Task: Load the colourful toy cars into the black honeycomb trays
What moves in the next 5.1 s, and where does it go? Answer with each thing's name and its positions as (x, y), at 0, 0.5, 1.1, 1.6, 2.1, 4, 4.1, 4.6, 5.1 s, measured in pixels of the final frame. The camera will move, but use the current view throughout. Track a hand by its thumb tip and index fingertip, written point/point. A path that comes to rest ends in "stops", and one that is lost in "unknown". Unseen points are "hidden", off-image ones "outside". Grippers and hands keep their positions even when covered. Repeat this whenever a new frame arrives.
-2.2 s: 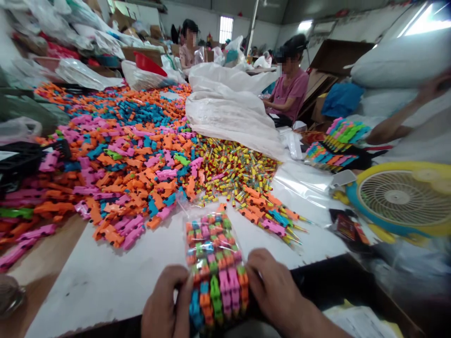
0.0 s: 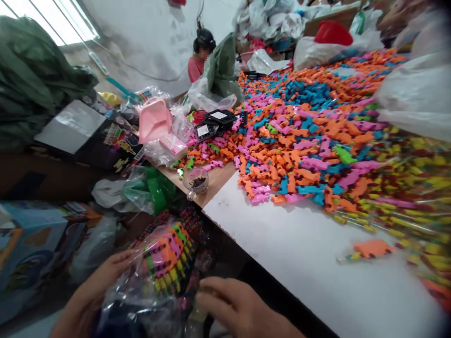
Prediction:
black honeycomb tray: hidden hidden hidden hidden hidden (210, 101) (212, 95) (320, 251) (337, 277)
right hand: (209, 320)/(195, 302) (270, 291)/(259, 274) (268, 291)/(255, 277) (267, 282)/(256, 272) outside unknown

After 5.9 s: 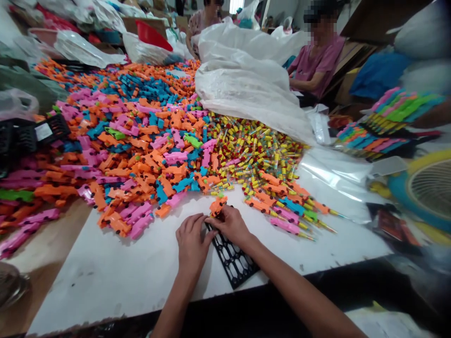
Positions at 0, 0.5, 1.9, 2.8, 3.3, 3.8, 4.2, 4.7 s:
orange toy car: (218, 205) (208, 211) (215, 211) stops
pink toy car: (285, 225) (285, 225) (213, 208) (222, 206) stops
orange toy car: (259, 206) (259, 206) (259, 206) (233, 197) (233, 205) stops
orange toy car: (265, 198) (265, 198) (265, 198) (265, 198) (267, 196) (244, 198) (234, 205) (242, 202)
pink toy car: (288, 215) (288, 215) (288, 215) (288, 215) (288, 215) (288, 215) (288, 215) (276, 203)
left hand: (210, 229)/(207, 217) (209, 227)/(204, 217) (208, 219)/(206, 223) (211, 219)/(210, 224) stops
right hand: (205, 219)/(210, 217) (206, 220)/(209, 218) (215, 218)/(212, 219) (224, 213)/(225, 210) (266, 202)/(264, 196) (235, 210)/(235, 206) (227, 215)/(224, 213) (281, 219)/(281, 220)

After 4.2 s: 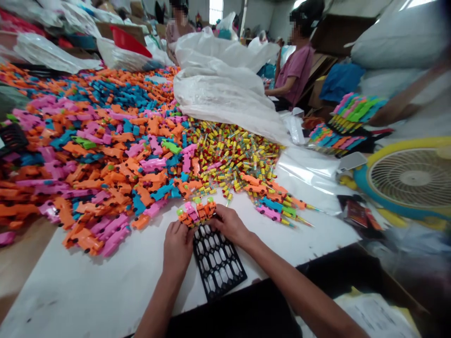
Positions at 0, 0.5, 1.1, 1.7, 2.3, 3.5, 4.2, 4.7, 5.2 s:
black honeycomb tray: (218, 260) (219, 254) (218, 259) (219, 255) (218, 259) (226, 253) (226, 247) (225, 255) (221, 253)
pink toy car: (270, 213) (257, 203) (217, 204) (221, 200) (221, 200) (221, 200) (221, 200) (221, 200) hidden
blue toy car: (272, 205) (272, 205) (272, 205) (243, 192) (224, 204) (225, 193) stops
orange toy car: hidden hidden (272, 196) (272, 196) (272, 196) (197, 226) (200, 223) stops
green toy car: (289, 212) (289, 212) (289, 212) (289, 212) (289, 212) (289, 212) (257, 217) (228, 211) (211, 216)
left hand: (194, 225)/(194, 228) (194, 224)/(193, 231) (194, 224)/(193, 227) (195, 224)/(193, 230) (194, 225)/(193, 229) (192, 227)/(197, 225) (207, 230)/(200, 233) (205, 229)/(200, 226) (203, 229)/(198, 222)
right hand: (209, 219)/(206, 217) (263, 218)/(263, 219) (219, 215)/(215, 213) (231, 210)/(233, 207) (222, 216)/(221, 218) (203, 235)/(197, 234) (270, 228)/(273, 231) (216, 229)/(216, 226) (210, 229)/(205, 227)

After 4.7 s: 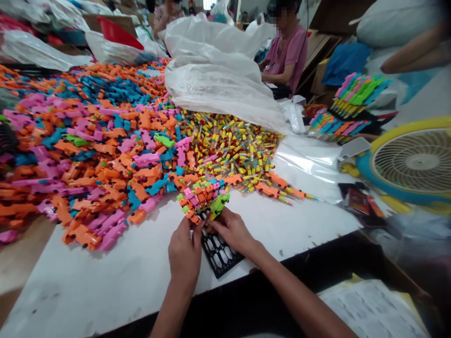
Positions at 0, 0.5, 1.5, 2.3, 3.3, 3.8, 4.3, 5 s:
black honeycomb tray: (221, 248) (217, 246) (224, 245) (221, 240) (200, 259) (162, 271) (112, 288) (112, 288)
green toy car: (219, 204) (202, 210) (201, 214) (201, 214) hidden hidden hidden hidden
orange toy car: (267, 190) (267, 190) (219, 199) (202, 206) hidden hidden hidden hidden
left hand: (199, 223)/(195, 220) (198, 223)/(193, 217) (202, 224)/(201, 227) (200, 224)/(198, 231) (173, 250)/(173, 247) unknown
right hand: (211, 222)/(211, 220) (206, 223)/(201, 221) (213, 215)/(213, 215) (291, 188)/(289, 189) (210, 224)/(201, 217) (160, 195)/(149, 187) (142, 165)/(135, 147) (205, 203)/(198, 191)

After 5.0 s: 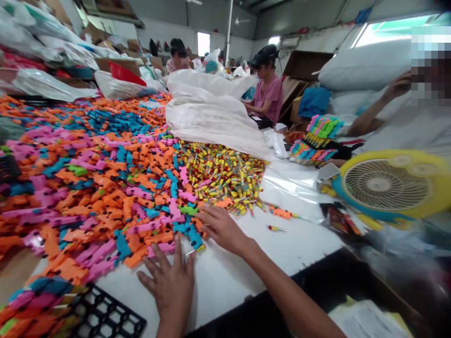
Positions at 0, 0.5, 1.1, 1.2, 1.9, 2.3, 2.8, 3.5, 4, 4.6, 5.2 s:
handful of yellow pen tips: hidden hidden (225, 230) (220, 228) (223, 255) (227, 245) (218, 255) (220, 264) (216, 272) (222, 235) (222, 261)
blue toy car: (193, 237) (193, 237) (193, 237) (193, 237) (193, 237) (196, 237) (196, 256) (193, 272) (191, 271) (253, 224) (253, 224)
orange toy car: hidden hidden hidden hidden (205, 229) (205, 229) (205, 229) (205, 229) (205, 229) (205, 229) (198, 257)
left hand: (190, 256)/(176, 239) (188, 258)/(175, 243) (186, 260)/(174, 246) (186, 260)/(175, 245) (202, 264)/(201, 264) (197, 245)/(193, 245) (205, 256)/(200, 251) (199, 272)/(194, 270) (197, 267)/(195, 273) (201, 252)/(200, 249) (205, 257)/(205, 255)
right hand: (202, 230)/(196, 218) (241, 230)/(237, 230) (218, 230)/(227, 229) (216, 230)/(221, 228) (220, 256)/(217, 252) (218, 248)/(217, 249) (207, 261)/(205, 256) (215, 266)/(210, 265) (211, 275)/(207, 271) (220, 236)/(221, 223) (218, 262)/(213, 259)

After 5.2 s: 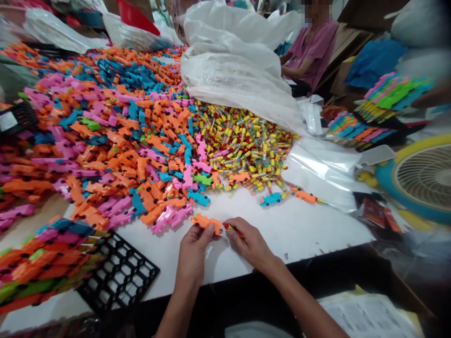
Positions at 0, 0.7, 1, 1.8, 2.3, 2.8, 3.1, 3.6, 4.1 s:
handful of yellow pen tips: (232, 231) (230, 237) (225, 239) (224, 220) (230, 229) (224, 231) hidden hidden hidden
orange toy car: (208, 223) (209, 224) (206, 223) (265, 222) stops
blue toy car: (199, 198) (199, 198) (199, 198) (206, 219) (211, 233) (213, 234) (213, 234) (223, 240) (257, 204)
left hand: (215, 224)/(214, 222) (215, 223)/(213, 223) (215, 223)/(212, 223) (204, 222)/(211, 211) (214, 236)/(214, 231) (213, 237)/(215, 233) (216, 237)/(217, 235) (220, 237)/(222, 238) (184, 226)/(184, 215)
right hand: (228, 231)/(222, 228) (224, 236)/(221, 230) (216, 235)/(217, 235) (211, 224)/(210, 219) (224, 234)/(219, 225) (223, 236)/(216, 230) (223, 236)/(217, 231) (231, 245)/(234, 244) (218, 205)/(220, 193)

